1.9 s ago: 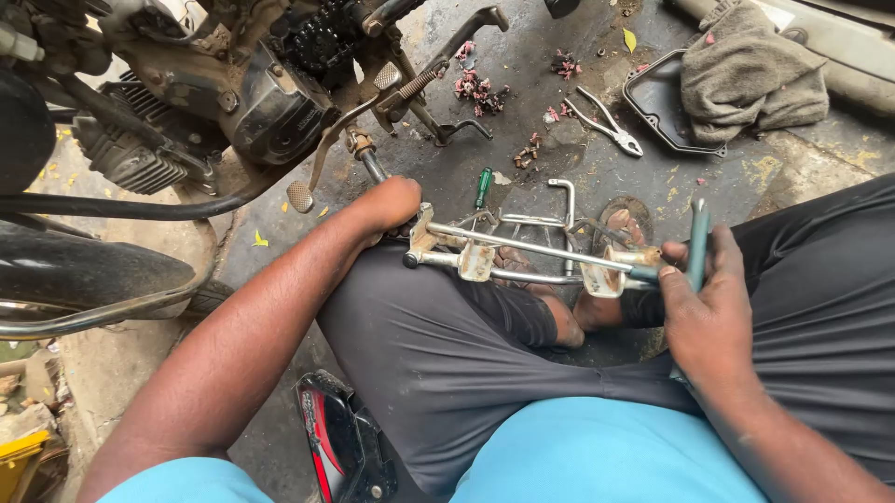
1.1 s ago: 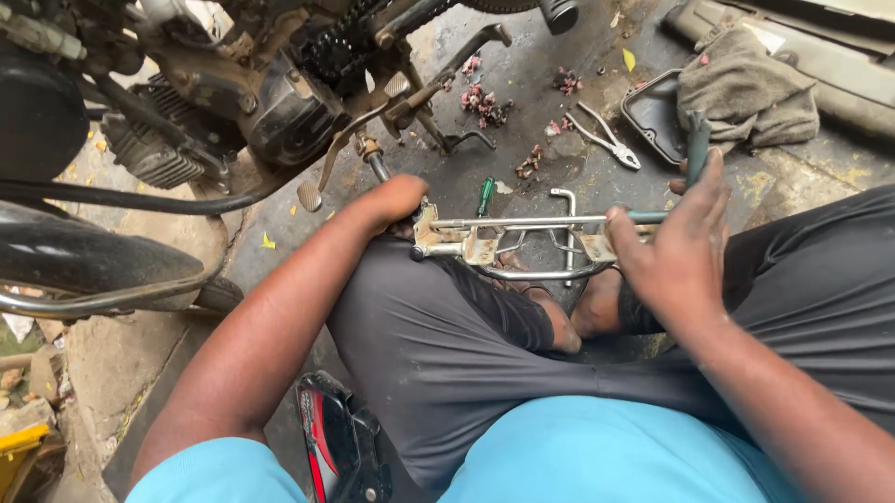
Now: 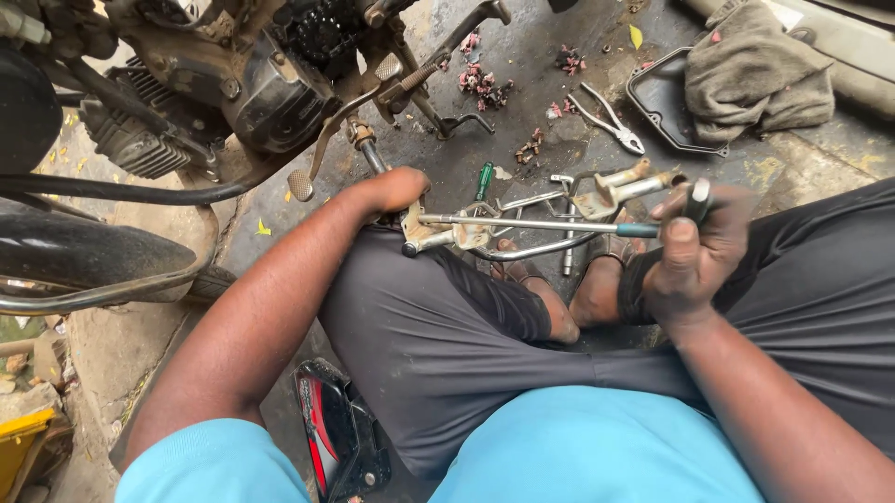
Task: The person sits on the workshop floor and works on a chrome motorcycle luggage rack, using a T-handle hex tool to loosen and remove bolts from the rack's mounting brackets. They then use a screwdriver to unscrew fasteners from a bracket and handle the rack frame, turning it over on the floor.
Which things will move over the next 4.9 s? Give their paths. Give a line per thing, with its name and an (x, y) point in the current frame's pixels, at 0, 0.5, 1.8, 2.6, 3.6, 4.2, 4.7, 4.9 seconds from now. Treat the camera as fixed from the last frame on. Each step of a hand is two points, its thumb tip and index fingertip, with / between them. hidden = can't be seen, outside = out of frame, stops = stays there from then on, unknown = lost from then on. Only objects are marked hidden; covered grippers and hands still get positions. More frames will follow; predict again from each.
T-handle socket wrench with teal grip: (594, 228) (594, 212) (588, 248) (590, 236) (562, 164) (569, 166) (558, 170) (560, 169)
chrome motorcycle luggage rack: (531, 221) (531, 217) (524, 209) (520, 223) (509, 204) stops
left hand: (423, 189)/(418, 198) (429, 189)/(422, 205) (426, 192)/(422, 212) (431, 196)/(424, 219) (417, 196)/(416, 219) (418, 197)/(412, 221) (419, 193)/(417, 212) (422, 195)/(418, 216)
right hand: (682, 226)/(689, 201) (721, 210)/(697, 156) (652, 272)/(642, 265) (663, 243)/(652, 248) (586, 161)/(673, 95) (648, 122)/(644, 82) (628, 163)/(606, 85) (615, 140)/(625, 69)

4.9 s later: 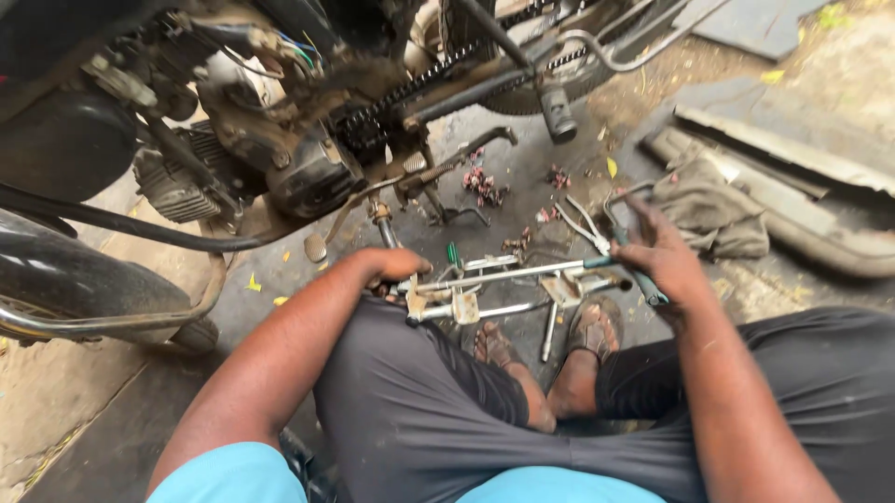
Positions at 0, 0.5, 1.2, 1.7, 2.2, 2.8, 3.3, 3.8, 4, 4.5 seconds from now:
T-handle socket wrench with teal grip: (562, 267) (558, 266) (572, 269) (576, 277) (580, 279) (553, 312) (545, 322) (550, 347) (555, 350) (551, 355)
chrome motorcycle luggage rack: (510, 289) (504, 293) (515, 298) (509, 308) (505, 313) (509, 357) (499, 364) (492, 359) (494, 362) (500, 349)
left hand: (430, 268)/(423, 286) (427, 274)/(422, 281) (441, 269)/(436, 292) (448, 280)/(431, 295) (434, 296)/(419, 298) (429, 286)/(429, 297) (431, 296)/(431, 307) (429, 294)/(421, 304) (426, 295)/(417, 305) (425, 297)/(412, 309)
right hand: (611, 252)/(622, 199) (599, 260)/(619, 216) (596, 235)/(645, 205) (602, 255)/(643, 225) (611, 257)/(639, 226) (587, 310)/(590, 256) (610, 311)/(613, 279) (616, 353)/(621, 323) (620, 362)/(628, 334) (618, 366)/(622, 342)

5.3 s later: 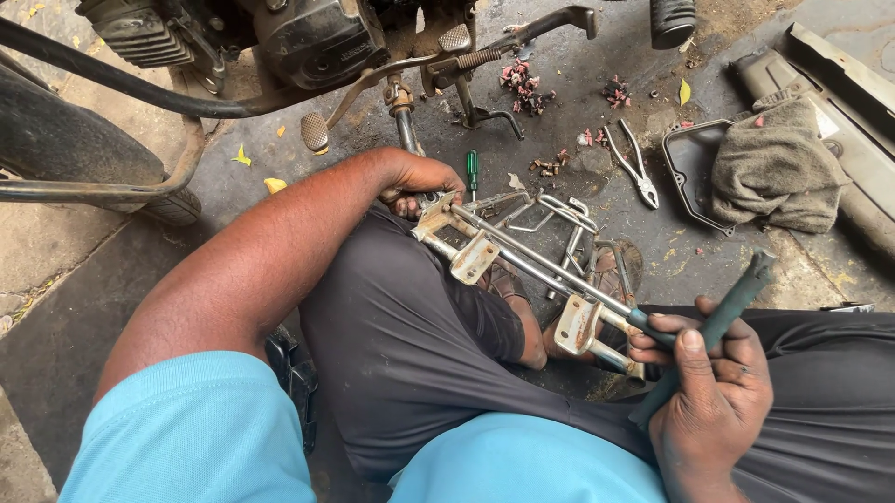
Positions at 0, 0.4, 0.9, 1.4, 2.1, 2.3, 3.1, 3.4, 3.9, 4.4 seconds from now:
T-handle socket wrench with teal grip: (608, 300) (613, 298) (610, 302) (610, 300) (598, 315) (597, 316) (601, 305) (614, 293) (579, 323) (594, 307)
chrome motorcycle luggage rack: (531, 268) (535, 266) (536, 265) (536, 263) (539, 258) (541, 253) (543, 245) (548, 243) stops
right hand: (696, 331)/(704, 304) (703, 322)/(699, 297) (696, 323)/(688, 304) (693, 324)/(688, 305) (662, 345)/(670, 331) (658, 346)/(669, 335) (656, 347)/(672, 319) (664, 344)/(690, 321) (622, 388)/(626, 345) (660, 383)/(647, 361)

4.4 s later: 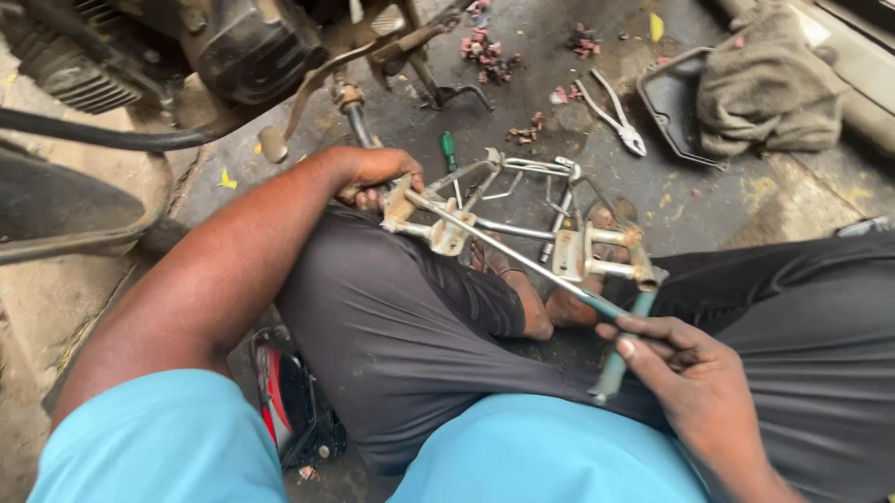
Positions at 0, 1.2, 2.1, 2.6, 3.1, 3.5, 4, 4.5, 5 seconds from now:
T-handle socket wrench with teal grip: (559, 281) (563, 285) (582, 244) (579, 249) (552, 250) (556, 230) (552, 246) (557, 249) (572, 242)
chrome motorcycle luggage rack: (515, 219) (522, 217) (498, 208) (493, 206) (496, 191) (501, 189) (497, 193) (499, 189) (484, 209)
left hand: (420, 186)/(405, 205) (435, 179)/(429, 202) (422, 175)/(423, 193) (415, 176)/(411, 192) (399, 146)/(402, 172) (399, 143)/(404, 170) (399, 141)/(399, 163) (399, 141)/(404, 158) (400, 181)/(403, 189)
right hand: (633, 347)/(620, 326) (618, 335)/(615, 316) (668, 288)/(654, 263) (629, 275)/(623, 279) (602, 298)/(607, 284) (626, 291)/(618, 243) (602, 295)/(609, 272) (606, 300)/(606, 289) (608, 262)/(616, 234)

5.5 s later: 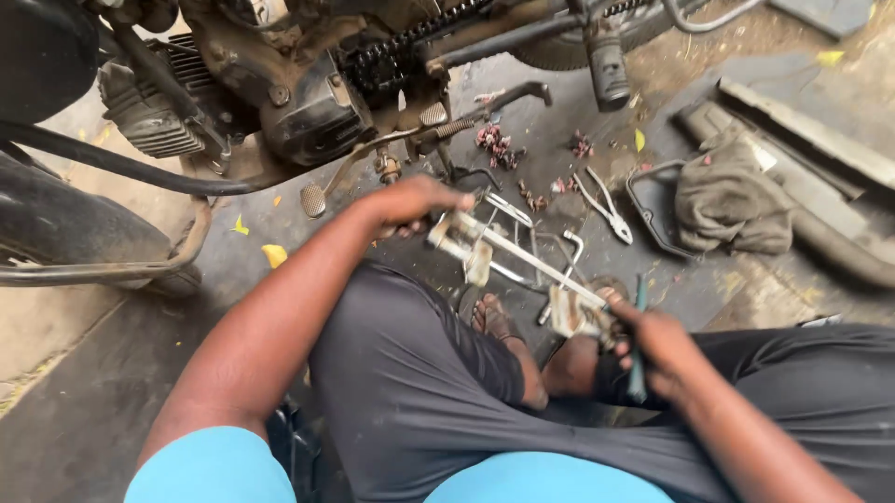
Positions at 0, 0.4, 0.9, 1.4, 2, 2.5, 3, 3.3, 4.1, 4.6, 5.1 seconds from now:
T-handle socket wrench with teal grip: (580, 291) (637, 255) (610, 168) (604, 181) (672, 228) (629, 293) (602, 314) (609, 326) (621, 321) (614, 324) (608, 324)
chrome motorcycle luggage rack: (517, 263) (572, 229) (541, 196) (536, 210) (579, 270) (557, 277) stops
left hand: (466, 215)/(457, 231) (484, 185)/(477, 217) (442, 176)/(448, 197) (434, 197)/(440, 200) (493, 175)/(497, 182) (488, 148)/(487, 165) (495, 147)/(492, 167) (497, 146)/(493, 164) (492, 151)/(488, 170) (493, 154)/(489, 170) (498, 160)/(494, 168)
right hand: (610, 305)/(613, 330) (686, 263)/(688, 279) (654, 145)/(667, 146) (640, 155)/(664, 135) (730, 227)/(753, 220) (673, 334)/(671, 316) (637, 410)/(617, 341) (653, 382)/(645, 354) (673, 357)/(648, 344) (669, 363)/(639, 354) (655, 363)/(626, 347)

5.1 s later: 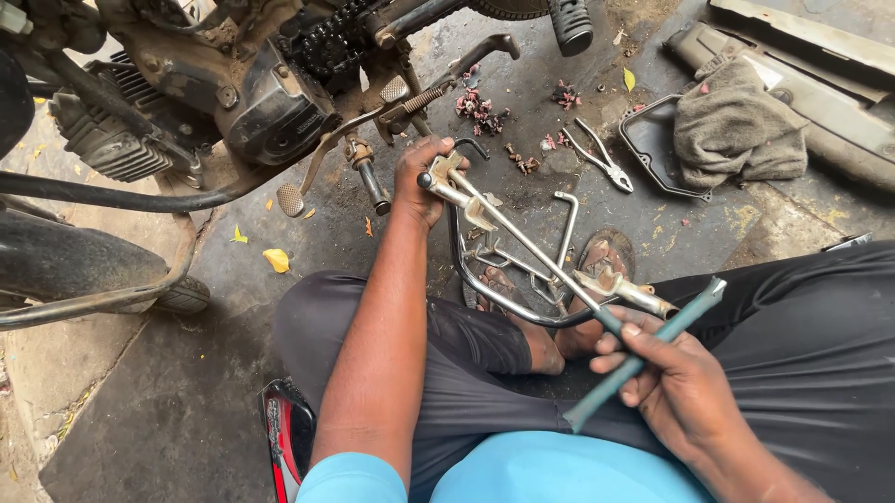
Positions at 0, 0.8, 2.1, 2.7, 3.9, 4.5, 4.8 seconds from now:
right hand: (632, 328)/(605, 313) (607, 349)/(607, 308) (628, 338)/(611, 316) (602, 372)/(590, 336) (629, 341)/(613, 330) (629, 340)/(611, 327) (627, 329)/(609, 318)

